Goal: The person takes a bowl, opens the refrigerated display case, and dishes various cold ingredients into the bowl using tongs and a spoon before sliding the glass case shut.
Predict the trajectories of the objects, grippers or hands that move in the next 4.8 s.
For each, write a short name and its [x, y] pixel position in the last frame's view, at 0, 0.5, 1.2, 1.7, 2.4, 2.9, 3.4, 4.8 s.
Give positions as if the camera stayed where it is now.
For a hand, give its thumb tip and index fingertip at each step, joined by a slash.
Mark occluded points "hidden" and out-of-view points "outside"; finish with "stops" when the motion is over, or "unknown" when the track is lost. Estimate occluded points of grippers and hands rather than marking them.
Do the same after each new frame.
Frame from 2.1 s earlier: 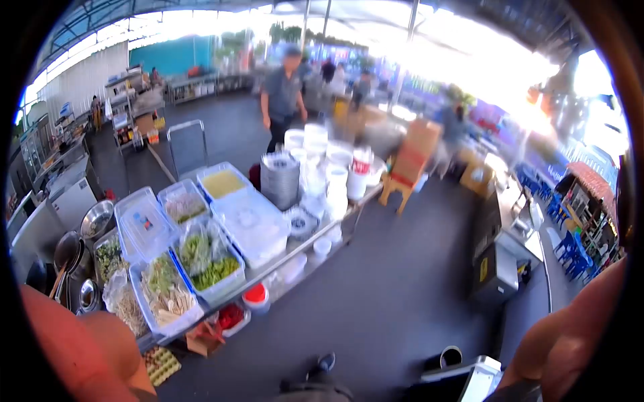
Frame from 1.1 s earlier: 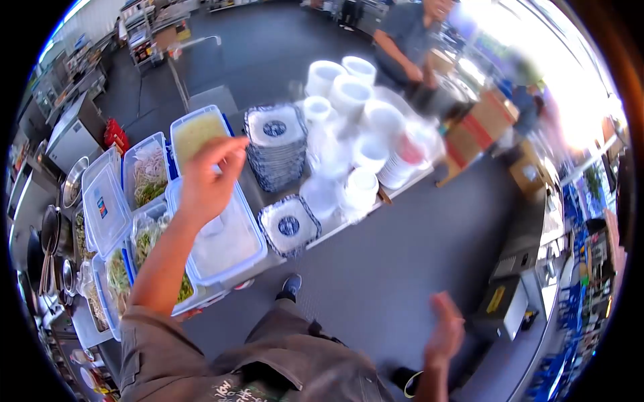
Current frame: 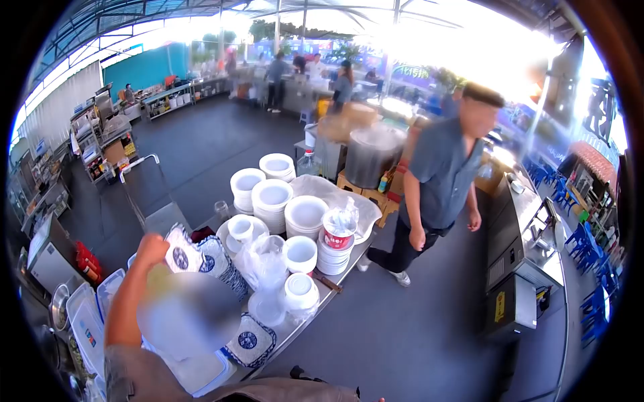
blue and white square bowl: [182, 253] [188, 227] [322, 339] [345, 399] outside outside hidden hidden
left hand: [168, 234]/[165, 232] [171, 217]/[164, 216] [300, 333]/[300, 329] [343, 400]/[343, 398] outside outside unknown
right hand: [384, 398]/[374, 401] outside [367, 393]/[356, 391] outside unknown

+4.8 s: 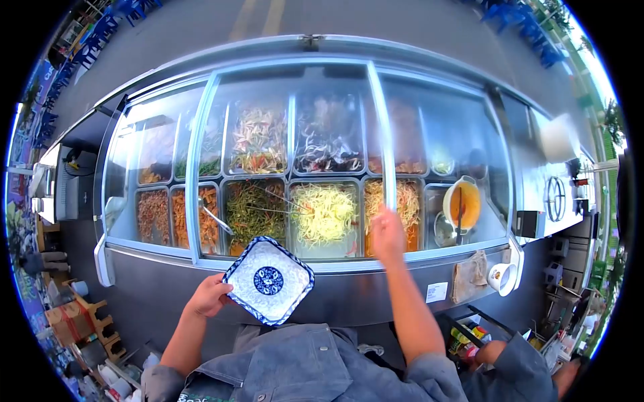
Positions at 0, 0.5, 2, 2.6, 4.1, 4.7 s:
blue and white square bowl: [268, 280] [242, 285] [214, 273] [248, 279] [262, 233] [277, 158]
metal serving tongs: hidden hidden hidden [309, 152] [330, 157] [342, 147]
sliding glass lid panel: [292, 161] [282, 160] [168, 164] stops
left hand: [231, 290]/[240, 283] [213, 304]/[220, 293] [207, 298]/[211, 278] [225, 294]/[221, 293] [239, 252]/[242, 242] [267, 177]/[267, 167]
right hand: [389, 211]/[397, 198] [391, 204]/[396, 195] [302, 194]/[304, 189] [293, 162]/[300, 158] [333, 171]/[343, 157] [348, 155]/[354, 148]

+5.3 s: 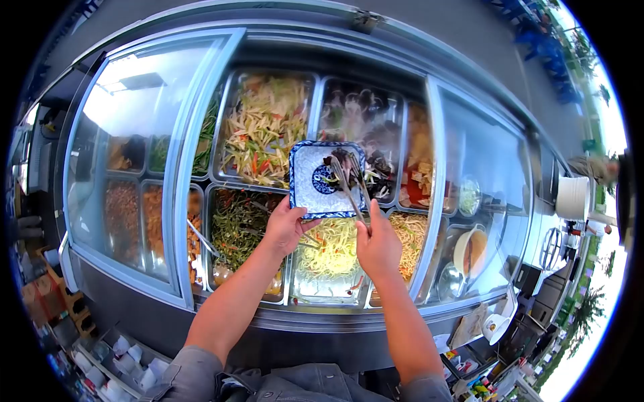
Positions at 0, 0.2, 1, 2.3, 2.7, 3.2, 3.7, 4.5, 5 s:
blue and white square bowl: [327, 180] [326, 191] [269, 224] [275, 242] [294, 233] [336, 253] [344, 255] [307, 232] [302, 239]
metal serving tongs: [351, 189] [363, 208] [362, 259] [366, 278] [389, 308] [347, 283] [364, 304] [400, 264] [395, 267]
left hand: [307, 209]/[308, 193] [303, 213]/[305, 197] [246, 258]/[247, 238] [249, 272]/[251, 252] [272, 258]/[275, 240] [311, 278]/[315, 259] [312, 281]/[317, 263] [272, 258]/[277, 240] [269, 260]/[276, 244]
right hand: [363, 225]/[377, 202] [373, 239]/[389, 213] [364, 278]/[373, 269] [366, 296]/[374, 291] [407, 333]/[413, 319] [363, 312]/[374, 293] [371, 327]/[385, 299] [387, 273]/[395, 278] [387, 280]/[400, 275]

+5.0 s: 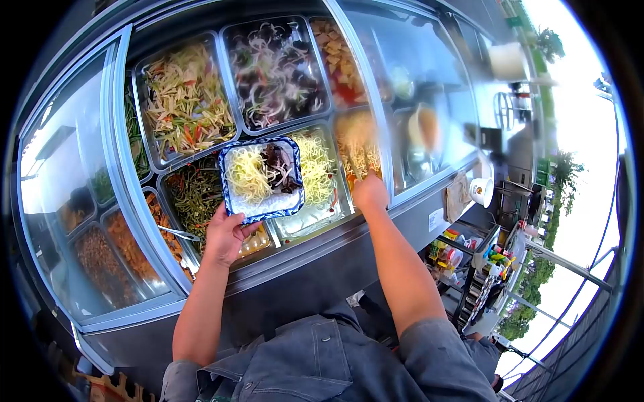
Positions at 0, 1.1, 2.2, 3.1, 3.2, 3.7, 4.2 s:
blue and white square bowl: [262, 179] [271, 181] [280, 191] [282, 188] [281, 189] [282, 169] [290, 145]
left hand: [242, 214]/[241, 197] [251, 218]/[249, 198] [260, 224]/[259, 205] [262, 222]/[260, 203] [261, 221]/[260, 202] [261, 198]/[261, 180] [270, 171]/[270, 154]
right hand: [358, 181]/[368, 172] [360, 183]/[371, 168] [355, 175]/[361, 170] [359, 184]/[373, 169] [354, 180]/[367, 166] [370, 187]/[378, 172] [367, 184]/[377, 168]

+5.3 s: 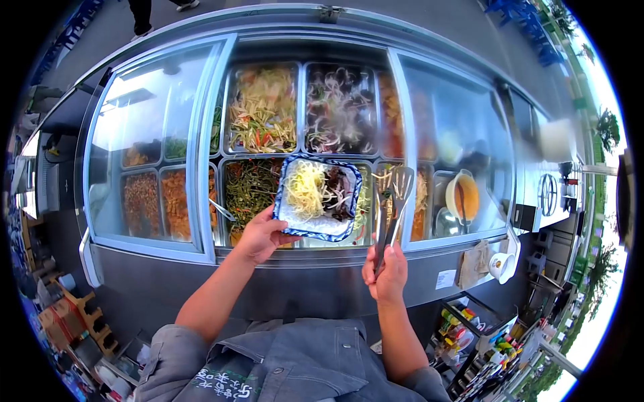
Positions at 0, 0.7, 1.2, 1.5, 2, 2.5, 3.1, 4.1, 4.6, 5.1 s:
blue and white square bowl: [317, 198] [390, 238] [432, 220] [481, 255] [486, 253] [514, 230] [501, 210] [442, 242] [397, 289] [401, 280]
metal serving tongs: [390, 216] [445, 220] [500, 235] [516, 269] [519, 267] [543, 235] [529, 199] [465, 189] [420, 202] [430, 213]
sliding glass lid panel: [455, 151] [455, 151] [455, 151] [464, 166] [400, 157] [405, 157] [380, 154] [347, 178] stops
left hand: [282, 225]/[288, 207] [372, 281]/[369, 260] [388, 201]/[383, 199] [408, 192]/[402, 192] [312, 188]/[301, 176] [469, 211]/[462, 205] [428, 209]/[419, 208] [425, 269]/[414, 250] [395, 318]/[382, 300] [396, 310]/[383, 292]
right hand: [385, 246]/[374, 238] [432, 266]/[433, 241] [478, 273]/[484, 263] [492, 289]/[496, 281] [493, 290]/[498, 283] [527, 255]/[529, 241] [519, 224]/[516, 215] [476, 213]/[469, 203] [430, 209]/[425, 202] [444, 215]/[439, 204]

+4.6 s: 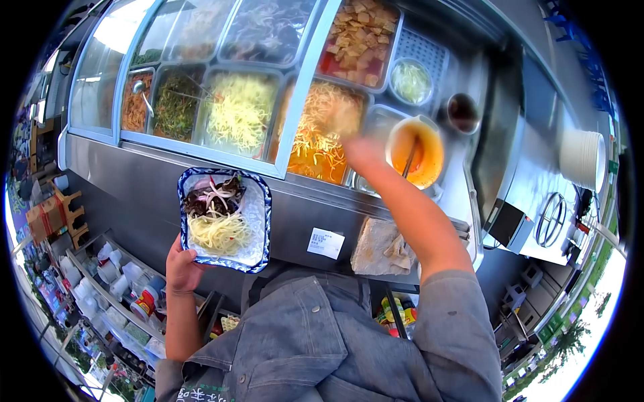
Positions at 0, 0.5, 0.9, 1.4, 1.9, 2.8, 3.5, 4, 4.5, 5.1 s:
blue and white square bowl: [224, 219] [237, 211] [239, 205] [237, 204] [238, 206] [238, 207] [232, 202] [234, 198] [240, 190] [246, 189]
metal serving tongs: [340, 134] [339, 148] [333, 138] [346, 142] [333, 152] [336, 143] [342, 167] [357, 201] [353, 171] [302, 358]
left hand: [194, 250]/[201, 223] [202, 242]/[211, 216] [206, 237]/[214, 212] [206, 237]/[213, 213] [206, 240]/[214, 215] [206, 242]/[213, 215] [210, 237]/[213, 213] [217, 231]/[220, 208] [225, 224]/[227, 202] [235, 218]/[235, 195]
right hand: [352, 148]/[350, 138] [359, 156]/[360, 142] [341, 152]/[340, 148] [363, 156]/[356, 137] [347, 161]/[352, 159] [348, 151]/[349, 145] [366, 186]/[372, 177] [381, 229]/[390, 214] [372, 193]/[379, 180] outside/[359, 383]

